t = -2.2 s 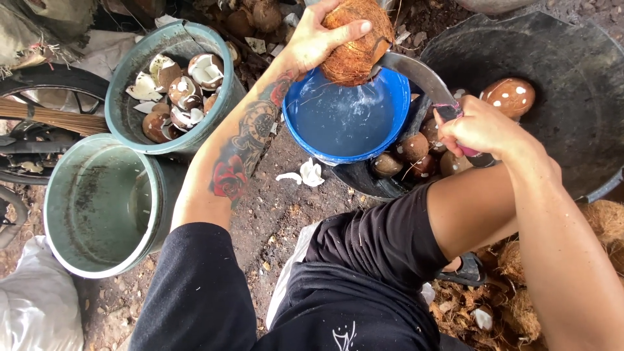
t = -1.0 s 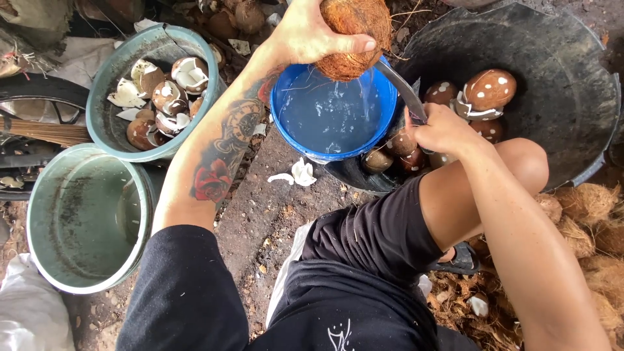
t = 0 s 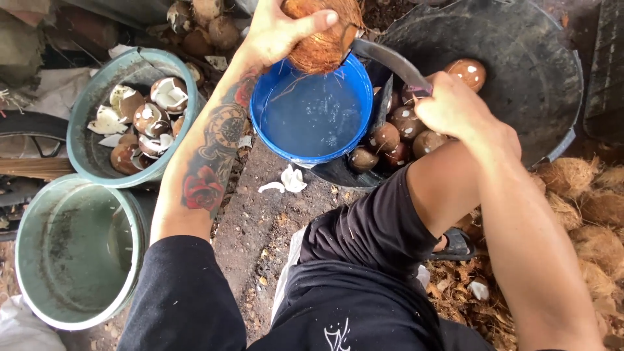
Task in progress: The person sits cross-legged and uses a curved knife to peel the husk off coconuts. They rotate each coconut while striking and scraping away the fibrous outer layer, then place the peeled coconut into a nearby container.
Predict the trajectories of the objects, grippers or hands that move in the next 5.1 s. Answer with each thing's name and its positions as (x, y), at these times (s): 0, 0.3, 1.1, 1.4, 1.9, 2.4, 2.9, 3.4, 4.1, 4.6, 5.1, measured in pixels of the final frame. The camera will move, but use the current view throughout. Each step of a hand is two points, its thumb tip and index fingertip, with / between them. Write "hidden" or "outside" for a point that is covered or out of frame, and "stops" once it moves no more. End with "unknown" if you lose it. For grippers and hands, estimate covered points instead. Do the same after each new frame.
brown coconut: (321, 29) (345, 20) (581, 62) outside outside (505, 341) (512, 337) (504, 328) (504, 327) (496, 319) (502, 328)
curved knife: (407, 72) (435, 63) (616, 152) outside outside outside outside outside outside outside outside
left hand: (330, 18)/outside (356, 4)/outside (606, 45)/(584, 42) outside outside (555, 343)/(521, 343) (548, 333)/(520, 331) (546, 327)/(516, 325) (535, 327)/(519, 331) (530, 317)/(516, 320) (534, 322)/(515, 327)
right hand: (434, 107)/(433, 109) (455, 110)/(462, 101) (594, 199)/(592, 201) outside outside outside outside outside outside outside outside

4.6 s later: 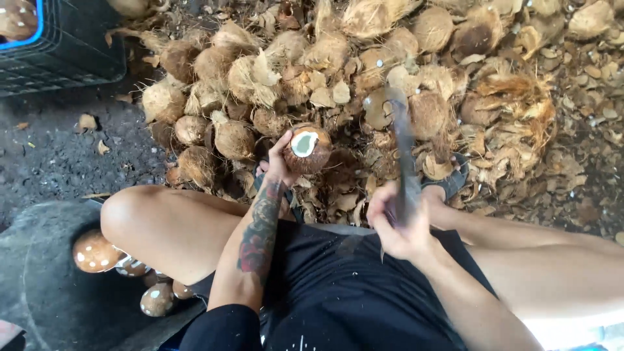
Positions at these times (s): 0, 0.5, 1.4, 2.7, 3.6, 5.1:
brown coconut: (306, 149) (309, 150) (306, 146) (307, 150) (311, 149) (316, 157)
curved knife: (405, 168) (370, 166) (360, 194) (361, 168) (356, 189) (343, 185)
left hand: (289, 131)/(301, 128) (289, 134)/(305, 134) (284, 126)/(311, 128) (281, 127)/(299, 128) (287, 127)/(306, 129) (306, 131)/(317, 140)
right hand: (371, 204)/(374, 214) (365, 205)/(365, 205) (353, 211)/(357, 221) (364, 208)/(366, 212) (353, 212)/(357, 217) (355, 222)/(356, 215)

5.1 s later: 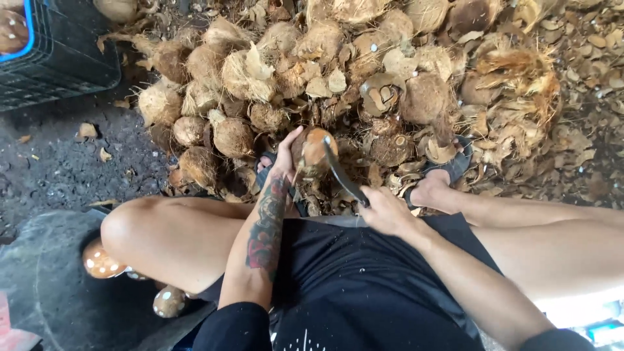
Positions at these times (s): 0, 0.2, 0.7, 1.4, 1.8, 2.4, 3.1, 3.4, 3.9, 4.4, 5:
brown coconut: (315, 150) (313, 152) (310, 149) (305, 146) (311, 147) (306, 150) (311, 148) (323, 148) (310, 145) (306, 142) (302, 143)
curved knife: (343, 177) (338, 200) (343, 181) (443, 242) (370, 169) (387, 204) (349, 172) (347, 191) (453, 213) (420, 189) (365, 173)
left hand: (303, 124)/(315, 133) (301, 128)/(310, 135) (298, 129)/(308, 133) (283, 131)/(301, 128) (290, 133)/(303, 127) (287, 127)/(306, 127) (289, 128)/(308, 128) (318, 140)/(316, 117) (291, 127)/(310, 131) (285, 123)/(304, 122) (275, 126)/(296, 124)
right hand: (357, 213)/(358, 207) (365, 223)/(357, 201) (366, 214)/(366, 207) (361, 215)/(367, 210) (356, 211)/(358, 209) (360, 204)/(359, 206) (356, 205)/(361, 201) (346, 218)/(344, 212) (374, 217)/(371, 224) (358, 214)/(364, 213) (355, 203)/(357, 193)

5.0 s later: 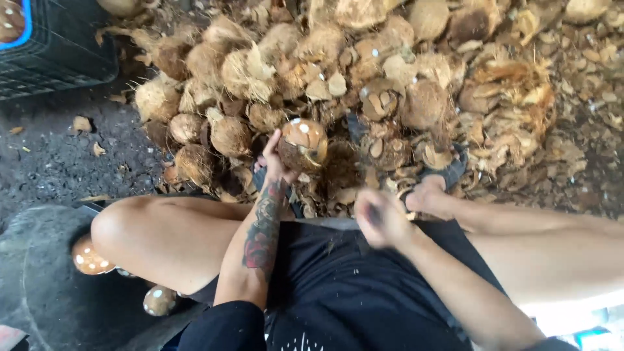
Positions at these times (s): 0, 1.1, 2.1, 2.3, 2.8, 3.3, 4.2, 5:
brown coconut: (302, 144) (303, 144) (314, 134) (311, 136) (301, 133) (320, 140) (313, 144) (312, 143)
curved knife: (365, 175) (338, 179) (343, 172) (344, 175) (362, 162) (410, 138) (339, 175) (338, 180)
left hand: (276, 127)/(296, 125) (283, 124)/(303, 127) (292, 119)/(309, 118) (287, 119)/(306, 117) (274, 112)/(297, 107) (288, 114)/(314, 111) (314, 114)/(305, 134) (306, 119)/(309, 133)
right hand: (353, 206)/(356, 195) (348, 206)/(352, 216) (344, 208)/(347, 209) (336, 209)/(338, 207) (346, 209)/(353, 201) (384, 192)/(386, 194) (356, 206)/(356, 191) (355, 212)/(354, 190)

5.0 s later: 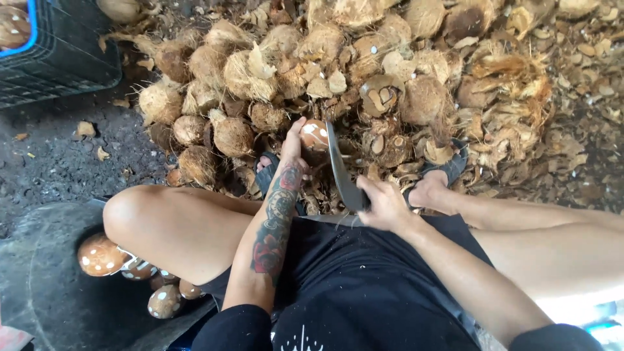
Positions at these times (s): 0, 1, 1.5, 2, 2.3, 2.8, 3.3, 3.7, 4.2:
curved knife: (341, 175) (360, 158) (367, 157) (364, 164) (381, 196) (369, 182) (345, 169) (493, 199) (450, 198)
left hand: (309, 115)/(311, 131) (296, 107)/(316, 122) (293, 108)/(315, 125) (295, 114)/(315, 130) (301, 111)/(320, 128) (306, 111)/(322, 127) (307, 105)/(322, 113) (301, 107)/(319, 122) (296, 108)/(314, 119)
right hand: (359, 208)/(357, 185) (363, 192)/(367, 189) (370, 191)/(372, 188) (368, 195)/(373, 196) (359, 195)/(361, 183) (368, 202)/(372, 198) (369, 206)/(370, 189) (365, 192)/(370, 190) (382, 197)/(385, 209)

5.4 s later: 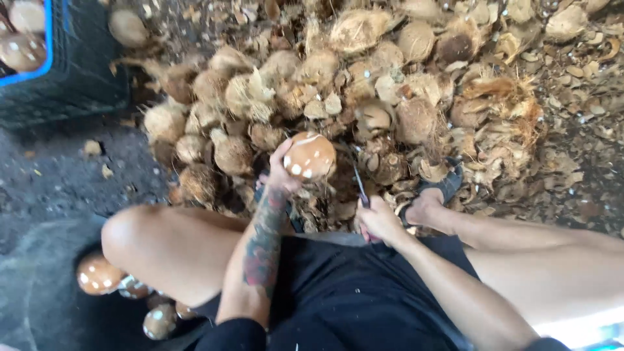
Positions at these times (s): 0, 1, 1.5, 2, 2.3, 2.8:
curved knife: (362, 190) (404, 230) (395, 202) (374, 176) (348, 191) (348, 177)
right hand: (356, 213)/(359, 223) (356, 217)/(358, 218) (364, 223)/(367, 226) (360, 216)/(365, 223) (349, 214)/(355, 218) (358, 215)/(363, 228)

